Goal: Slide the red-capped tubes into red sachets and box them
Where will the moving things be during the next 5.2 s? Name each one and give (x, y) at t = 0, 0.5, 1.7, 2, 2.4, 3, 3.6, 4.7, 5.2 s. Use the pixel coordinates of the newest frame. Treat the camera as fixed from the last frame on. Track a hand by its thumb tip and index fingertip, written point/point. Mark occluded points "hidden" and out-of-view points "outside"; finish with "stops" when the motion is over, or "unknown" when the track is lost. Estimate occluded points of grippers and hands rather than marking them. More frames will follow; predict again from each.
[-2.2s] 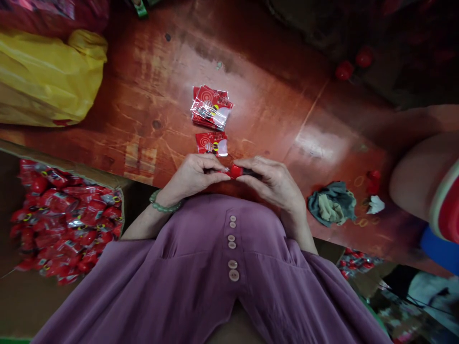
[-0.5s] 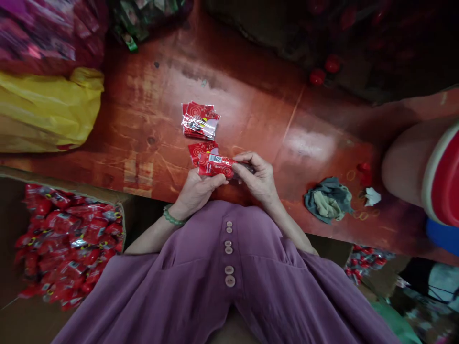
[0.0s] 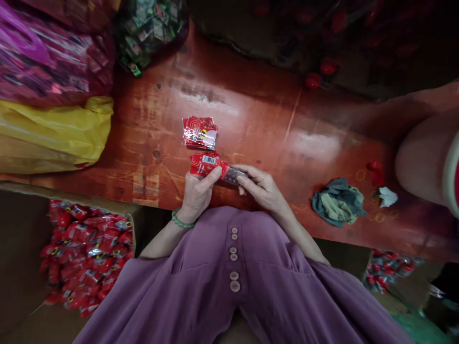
red-capped tube: (229, 174) (230, 167) (231, 181) (205, 189) hidden hidden hidden hidden hidden
red printed sachet: (209, 166) (211, 155) (219, 173) (203, 188) hidden hidden hidden hidden hidden
red printed sachet: hidden hidden hidden hidden (205, 163) (206, 156) (208, 157) (209, 157) (231, 172)
small pile of red sachets: (203, 165) (203, 165) (203, 165) (203, 165) (203, 165) (207, 157) (211, 154) (209, 156) (206, 160)
left hand: (222, 167)/(218, 167) (223, 159)/(224, 162) (230, 182)/(227, 189) (216, 198)/(217, 201) unknown
right hand: (237, 178)/(227, 168) (235, 173)/(231, 161) (229, 190)/(234, 176) (213, 207)/(224, 194) (217, 173)/(213, 165) (217, 166)/(217, 164) (405, 34)/(410, 42) (298, 122)/(309, 110) (307, 125)/(301, 116)

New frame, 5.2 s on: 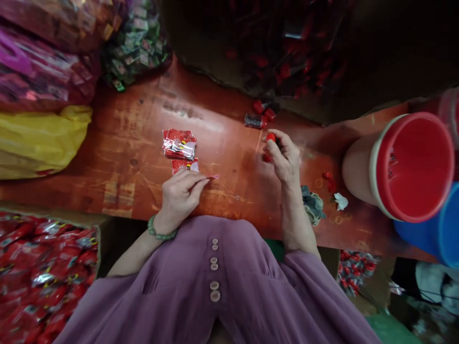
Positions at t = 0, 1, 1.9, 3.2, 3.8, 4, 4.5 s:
red-capped tube: (272, 140) (231, 198) (226, 197) (216, 181) (215, 173) (213, 173) (213, 181)
red printed sachet: (207, 179) (209, 186) (211, 194) (198, 170) (196, 166) (193, 164) (196, 170)
left hand: (206, 179)/(208, 180) (210, 194)/(214, 192) (214, 197)/(221, 191) (209, 178)/(210, 182) (212, 173)/(212, 177) (207, 170)/(211, 173) (208, 174)/(208, 177)
right hand: (267, 140)/(265, 134) (222, 199)/(220, 184) (216, 190)/(216, 188) (211, 186)/(209, 173) (211, 175)/(212, 168) (208, 175)/(209, 165) (207, 187)/(211, 173)

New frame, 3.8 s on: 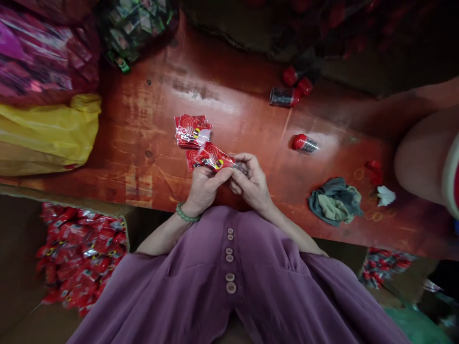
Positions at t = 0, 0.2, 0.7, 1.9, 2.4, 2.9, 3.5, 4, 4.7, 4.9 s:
red-capped tube: (235, 166) (233, 166) (233, 177) hidden hidden hidden hidden hidden hidden hidden
red-capped tube: (305, 144) (305, 144) (305, 144) (305, 144) (305, 144) (305, 146) (263, 161) (248, 177) (252, 179) (254, 187)
red printed sachet: hidden hidden hidden (200, 162) (200, 157) (215, 165) (213, 165) (212, 167) (212, 172) (219, 179)
small pile of red sachets: (193, 159) (193, 159) (193, 159) (193, 159) (198, 158) (215, 165) (212, 164) stops
right hand: (230, 170)/(230, 159) (227, 170)/(228, 157) (226, 183)/(230, 166) (210, 177)/(209, 168) (209, 167)/(206, 163) (281, 152)/(285, 143) (263, 162)/(262, 152) (244, 181)/(242, 173) (252, 177)/(249, 168) (252, 181)/(246, 175)

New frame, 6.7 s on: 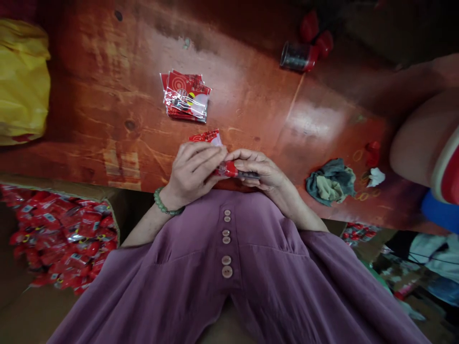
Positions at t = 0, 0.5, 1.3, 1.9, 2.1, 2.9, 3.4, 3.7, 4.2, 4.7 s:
red-capped tube: (241, 172) (230, 172) (227, 162) (226, 159) (228, 160) (230, 176) stops
red printed sachet: (220, 168) (204, 161) (205, 156) (207, 156) (205, 153) (211, 167) (208, 173) (208, 177) (209, 177) (210, 173)
left hand: (226, 178)/(226, 155) (210, 160)/(215, 165) (215, 151)/(217, 158) (222, 154)/(223, 157) (222, 154)/(223, 158) (222, 177)/(226, 168) (222, 178)/(224, 172) (224, 182)/(225, 177) (225, 183)/(225, 181) (226, 180)/(227, 177)
right hand: (234, 165)/(228, 161) (222, 175)/(213, 163) (223, 164)/(217, 149) (225, 163)/(215, 150) (223, 162)/(214, 148) (223, 165)/(219, 174) (225, 179)/(214, 173) (225, 185)/(213, 172) (224, 186)/(210, 172) (226, 177)/(216, 170)

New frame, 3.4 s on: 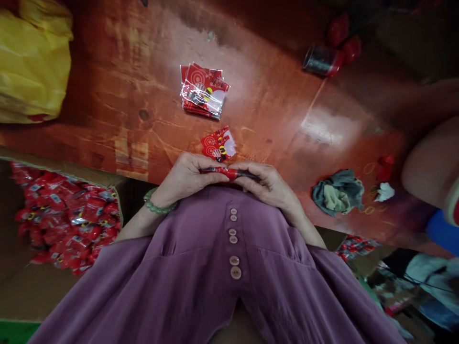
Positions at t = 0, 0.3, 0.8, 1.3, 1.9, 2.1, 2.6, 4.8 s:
red-capped tube: (240, 174) (240, 178) (239, 177) (240, 174) (242, 169) (247, 165) (245, 147) hidden
red printed sachet: (217, 171) (217, 175) (218, 175) (220, 171) (223, 162) (229, 153) (220, 121) hidden
left hand: (231, 177)/(234, 171) (232, 181)/(234, 177) (234, 183)/(234, 180) (235, 180)/(236, 177) (240, 177)/(236, 165) (237, 167)/(236, 159) (241, 140)/(232, 138) unknown
right hand: (234, 179)/(223, 172) (234, 184)/(222, 171) (233, 185)/(220, 170) (235, 177)/(226, 169) (241, 169)/(236, 164) (252, 160)/(245, 153) (240, 158)/(238, 148) (344, 196)/(354, 189)

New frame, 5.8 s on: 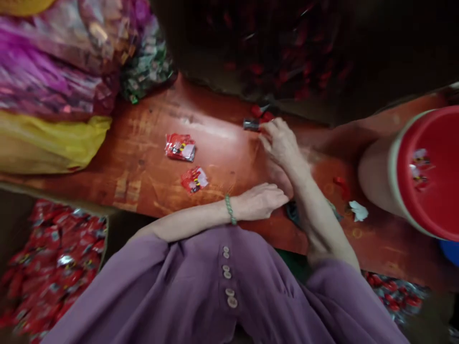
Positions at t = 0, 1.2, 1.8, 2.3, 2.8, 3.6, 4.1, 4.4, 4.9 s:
red-capped tube: (255, 125) (251, 146) (248, 167) (225, 181) (225, 185) (227, 186) (222, 199) (223, 198) (226, 195)
red printed sachet: (194, 180) (196, 179) (205, 179) (203, 191) (206, 194) (205, 189) stops
left hand: (273, 204)/(279, 206) (194, 189)/(196, 182) (198, 178)/(204, 183) (198, 183)/(201, 202) (210, 194)/(207, 200) (204, 191)/(200, 191) (200, 192)/(203, 193) (200, 193)/(203, 194) (200, 190)/(204, 190)
right hand: (259, 139)/(256, 134) (236, 149)/(249, 145) (230, 172)/(238, 168) (204, 184)/(211, 187) (205, 189)/(210, 189) (216, 192)/(215, 183) (212, 197)/(210, 180) (213, 196)/(207, 180) (218, 193)/(208, 180)

